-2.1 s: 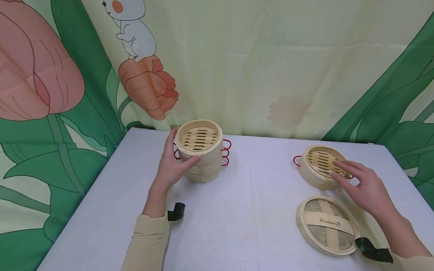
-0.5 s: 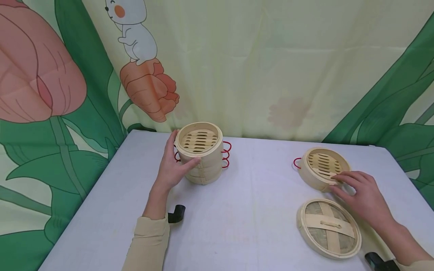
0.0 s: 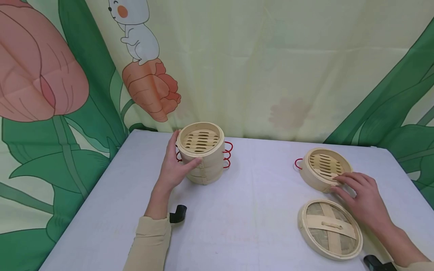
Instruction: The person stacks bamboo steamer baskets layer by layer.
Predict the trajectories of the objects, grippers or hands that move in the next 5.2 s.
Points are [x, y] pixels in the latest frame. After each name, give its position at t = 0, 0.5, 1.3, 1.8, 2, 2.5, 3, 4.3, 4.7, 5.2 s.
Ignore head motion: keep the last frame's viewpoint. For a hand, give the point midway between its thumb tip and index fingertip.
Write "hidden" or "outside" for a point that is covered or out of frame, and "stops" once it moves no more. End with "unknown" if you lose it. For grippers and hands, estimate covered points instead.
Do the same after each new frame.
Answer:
bamboo steamer basket with red handles: [326, 169] [329, 167] [325, 158] [319, 150] [316, 148] [301, 140] [289, 135] [241, 117] [231, 117] [218, 118]
right hand: [338, 186] [342, 182] [338, 172] [332, 167] [328, 165] [313, 159] [300, 151] [251, 132] [239, 131] [225, 131]

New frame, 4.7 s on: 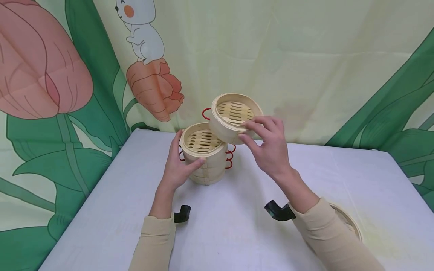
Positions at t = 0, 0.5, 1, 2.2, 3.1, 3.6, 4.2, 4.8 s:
bamboo steamer basket with red handles: [235, 117] [222, 119] [210, 123] [205, 130] stops
right hand: [243, 132] [229, 132] [217, 136] [206, 141] stops

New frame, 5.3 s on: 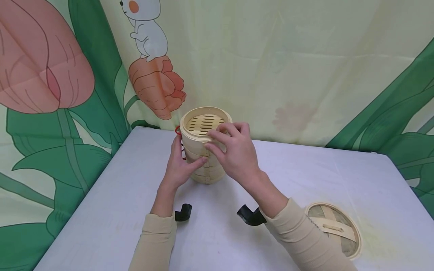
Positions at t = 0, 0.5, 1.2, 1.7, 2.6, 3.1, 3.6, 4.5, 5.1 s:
left hand: [197, 143] [198, 142] [197, 142] [197, 142] [197, 142] [196, 141] [197, 142] [187, 130] [197, 125]
right hand: [208, 141] [208, 141] [207, 141] [220, 127] [224, 130] [225, 129] [242, 127] [274, 138] [295, 151]

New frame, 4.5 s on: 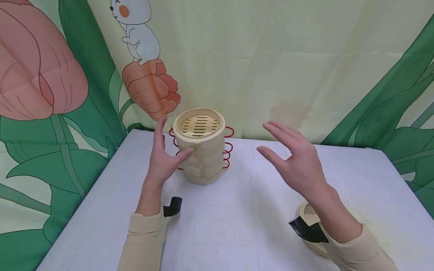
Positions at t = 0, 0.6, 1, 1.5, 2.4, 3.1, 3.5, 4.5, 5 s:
left hand: [180, 131] [190, 127] [191, 126] [190, 127] stops
right hand: [265, 137] [287, 149] [309, 161] [338, 171] [359, 195] [338, 215] [333, 218] [334, 227] [337, 219]

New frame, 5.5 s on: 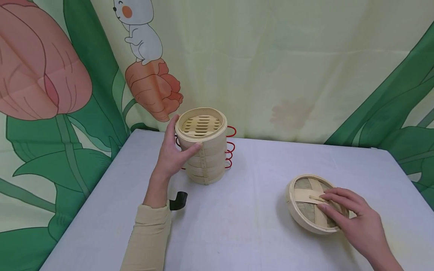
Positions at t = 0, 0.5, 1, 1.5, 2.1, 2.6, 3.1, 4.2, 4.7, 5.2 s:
woven bamboo steamer lid: [317, 203] [296, 184] [284, 172] [278, 163] [273, 158] [268, 153] [263, 148] [256, 142] [252, 137] [248, 136]
right hand: [324, 202] [303, 183] [292, 172] [286, 163] [282, 157] [277, 152] [272, 146] [265, 138] [261, 134] [257, 132]

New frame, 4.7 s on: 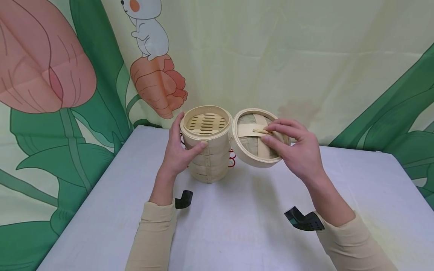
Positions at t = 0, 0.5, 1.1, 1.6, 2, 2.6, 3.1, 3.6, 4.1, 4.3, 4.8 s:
woven bamboo steamer lid: [260, 137] [255, 136] [249, 133] [245, 127] [240, 126] [229, 120] [215, 117] [206, 117] [204, 118] stops
right hand: [268, 134] [264, 132] [257, 128] [252, 122] [246, 120] [234, 114] [220, 110] [211, 109] [207, 109] stops

